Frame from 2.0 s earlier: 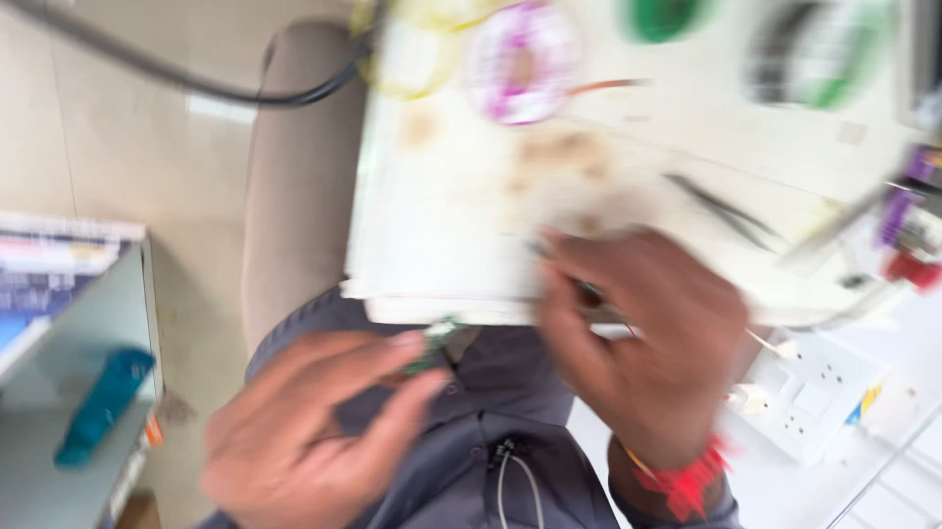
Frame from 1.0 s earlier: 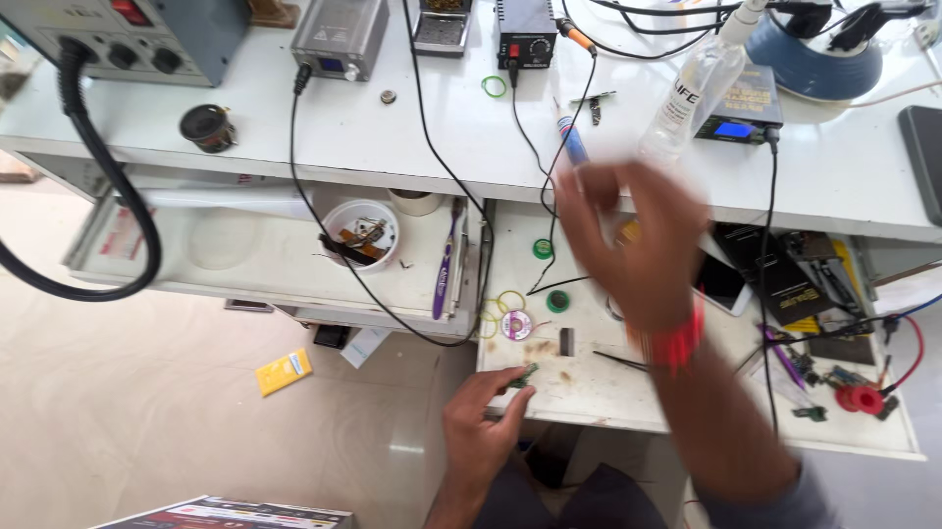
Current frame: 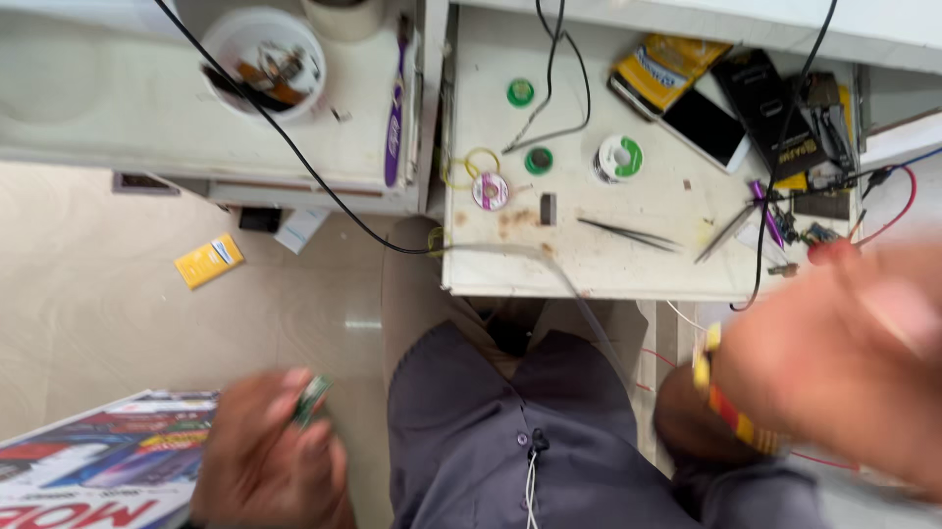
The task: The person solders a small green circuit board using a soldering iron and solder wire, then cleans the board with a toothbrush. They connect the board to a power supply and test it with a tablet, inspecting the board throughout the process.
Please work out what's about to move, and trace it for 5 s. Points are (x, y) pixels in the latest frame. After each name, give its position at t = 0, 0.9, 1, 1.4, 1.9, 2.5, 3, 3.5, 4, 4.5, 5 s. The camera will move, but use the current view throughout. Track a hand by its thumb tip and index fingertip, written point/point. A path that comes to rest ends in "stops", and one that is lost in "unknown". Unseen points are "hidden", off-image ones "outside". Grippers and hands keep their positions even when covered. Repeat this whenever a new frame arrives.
small green circuit board: (309, 401) (542, 249) (545, 247) (544, 244) (543, 244) (534, 246) (534, 241) stops
soldering iron with dark grey handle: hidden (674, 198) (666, 193) (656, 185) (693, 231) (683, 287) (690, 295) (656, 295) (624, 296) (662, 374) (664, 377)
left hand: (313, 427)/(280, 404) (539, 267)/(540, 245) (538, 266)/(540, 244) (539, 265)/(538, 245) (539, 265)/(536, 243) (535, 266)/(525, 236) (530, 262)/(523, 242) (532, 257)/(521, 236) (541, 256)/(527, 232) (539, 261)/(529, 236) (534, 265)/(526, 239)
right hand: outside (614, 190)/(623, 168) (606, 182)/(615, 163) (598, 173)/(610, 155) (694, 233)/(679, 221) (706, 295)/(676, 289) (731, 299)/(679, 311) (650, 290)/(659, 280) (606, 291)/(625, 260) (661, 337)/(644, 341) (663, 338)/(646, 346)

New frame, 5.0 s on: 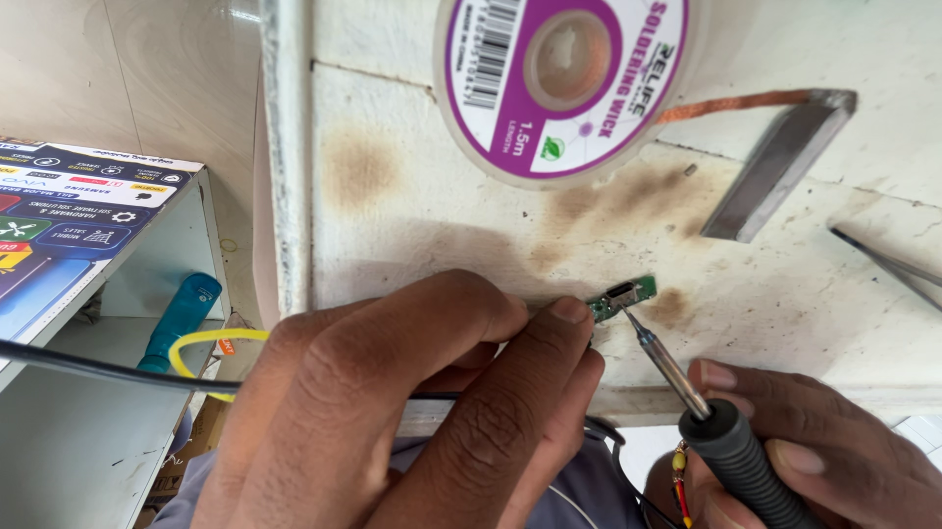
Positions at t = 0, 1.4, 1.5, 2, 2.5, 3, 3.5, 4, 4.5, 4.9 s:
left hand: (583, 383)/(581, 328) (590, 372)/(597, 324) (592, 379)/(596, 327) (593, 381)/(598, 329) (600, 372)/(602, 324) (600, 374)/(607, 326) (603, 383)/(610, 328) (593, 384)/(607, 324) stops
right hand: (780, 429)/(720, 380) (801, 455)/(738, 398) (779, 474)/(742, 416) (746, 498)/(760, 429) (756, 478)/(768, 418) (747, 472)/(766, 415) (737, 461)/(705, 394) (715, 468)/(777, 413) (693, 444)/(730, 405) (703, 432)/(744, 406)

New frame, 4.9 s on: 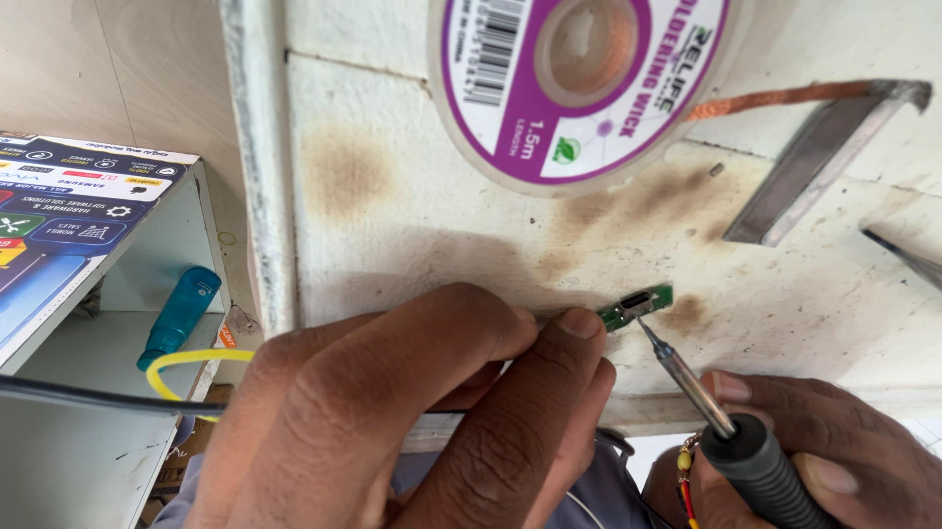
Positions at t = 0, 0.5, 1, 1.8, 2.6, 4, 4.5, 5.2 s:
right hand: (710, 432)/(755, 405) (712, 447)/(731, 424) (731, 487)/(765, 418) (736, 471)/(757, 407) (729, 475)/(755, 407) (715, 473)/(782, 412) (721, 470)/(785, 415) (729, 485)/(770, 416)

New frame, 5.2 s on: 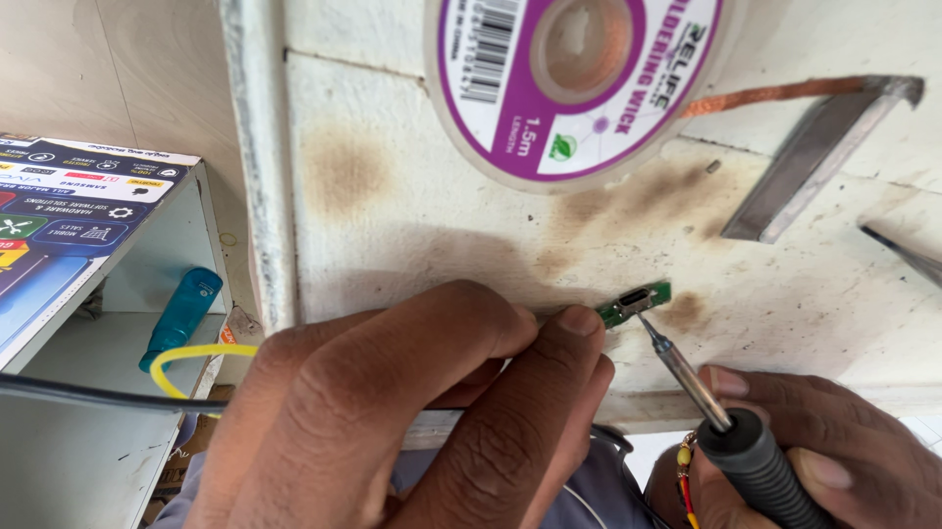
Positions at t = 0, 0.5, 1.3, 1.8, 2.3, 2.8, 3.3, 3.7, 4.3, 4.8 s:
left hand: (599, 369)/(611, 318) (606, 372)/(611, 322) (597, 375)/(606, 325) (594, 381)/(604, 325) (596, 382)/(614, 327) (599, 380)/(611, 324) (598, 382)/(612, 321) (599, 381)/(611, 324) (601, 387)/(614, 332) (601, 388)/(615, 329)
right hand: (731, 485)/(772, 415) (728, 479)/(768, 415) (718, 460)/(736, 404) (719, 482)/(768, 416) (712, 440)/(745, 404) (730, 453)/(772, 407) (764, 474)/(775, 409) (755, 473)/(767, 414) (774, 471)/(770, 413) (772, 467)/(778, 410)

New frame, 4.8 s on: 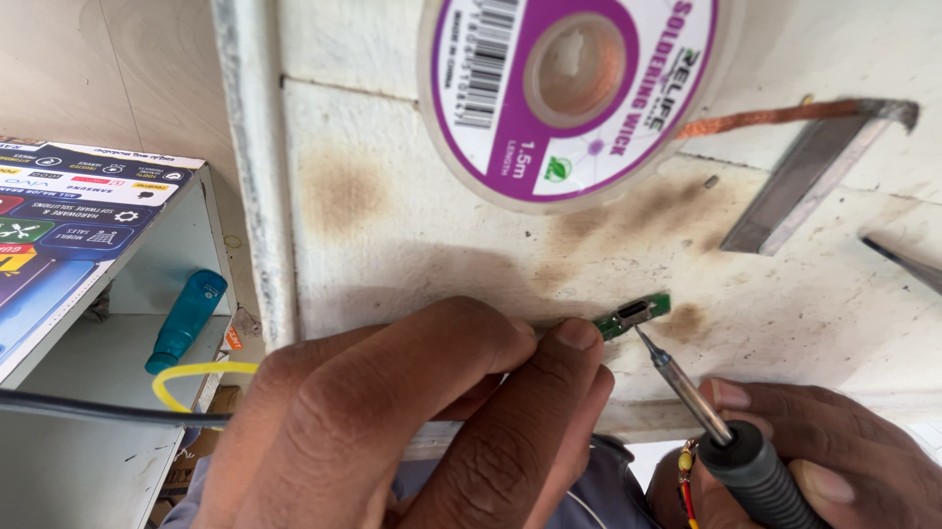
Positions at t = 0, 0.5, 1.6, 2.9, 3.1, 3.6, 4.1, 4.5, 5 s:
left hand: (602, 395)/(616, 338) (600, 394)/(611, 341) (598, 369)/(545, 323) (603, 364)/(563, 321) (599, 374)/(555, 328) (602, 372)/(545, 320) (602, 366)/(557, 325) (601, 366)/(541, 323) (586, 367)/(514, 345)
right hand: (775, 471)/(781, 414) (813, 446)/(749, 405) (829, 462)/(754, 416) (817, 469)/(753, 416) (799, 432)/(741, 400) (818, 453)/(746, 410) (816, 446)/(745, 409) (766, 426)/(742, 401) (741, 493)/(725, 434)

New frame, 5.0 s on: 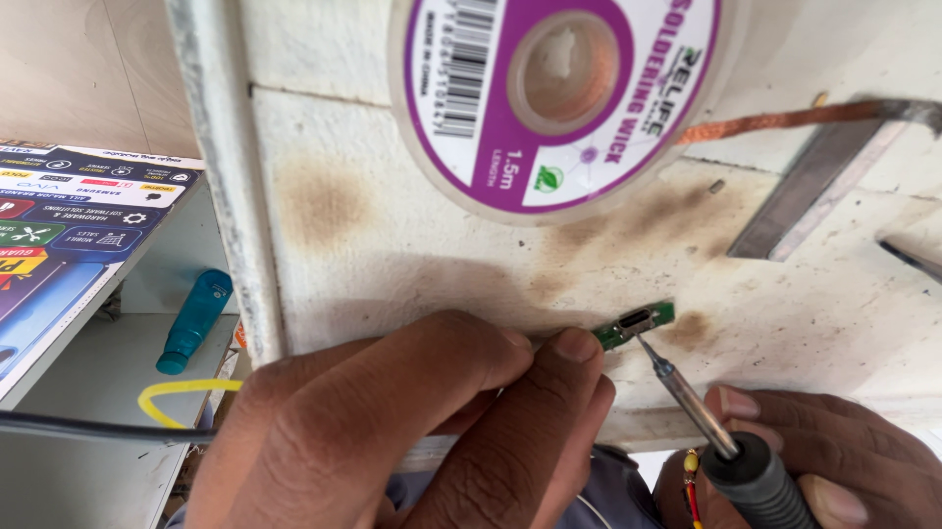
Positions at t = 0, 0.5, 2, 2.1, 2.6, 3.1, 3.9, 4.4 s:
left hand: (591, 374)/(515, 354) (592, 372)/(511, 320) (591, 369)/(511, 330) (597, 365)/(518, 323) (594, 373)/(516, 335) (600, 374)/(553, 341) (606, 364)/(553, 323) (611, 368)/(558, 335)
right hand: (757, 496)/(740, 435) (774, 486)/(751, 420) (798, 458)/(749, 403) (782, 465)/(776, 404) (786, 470)/(759, 415) (757, 500)/(748, 426) (800, 470)/(748, 414) (782, 478)/(747, 415)

